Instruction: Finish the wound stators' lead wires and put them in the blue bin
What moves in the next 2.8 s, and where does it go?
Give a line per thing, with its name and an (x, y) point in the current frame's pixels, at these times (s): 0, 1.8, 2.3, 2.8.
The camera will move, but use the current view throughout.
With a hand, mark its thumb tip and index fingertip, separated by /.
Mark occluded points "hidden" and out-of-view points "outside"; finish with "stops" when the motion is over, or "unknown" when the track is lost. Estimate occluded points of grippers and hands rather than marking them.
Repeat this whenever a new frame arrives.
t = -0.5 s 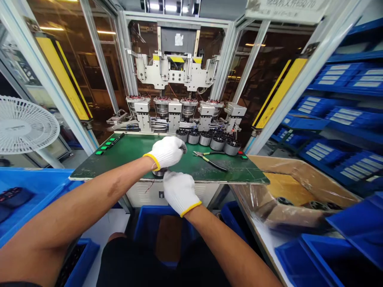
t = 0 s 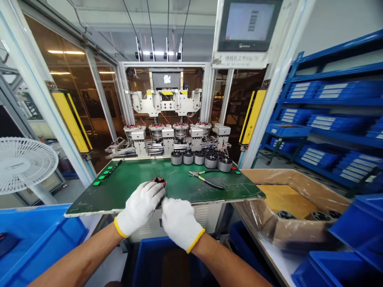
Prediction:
left hand: (158, 197)/(165, 192) (161, 193)/(161, 176) stops
right hand: (167, 210)/(168, 206) (164, 195)/(160, 184) unknown

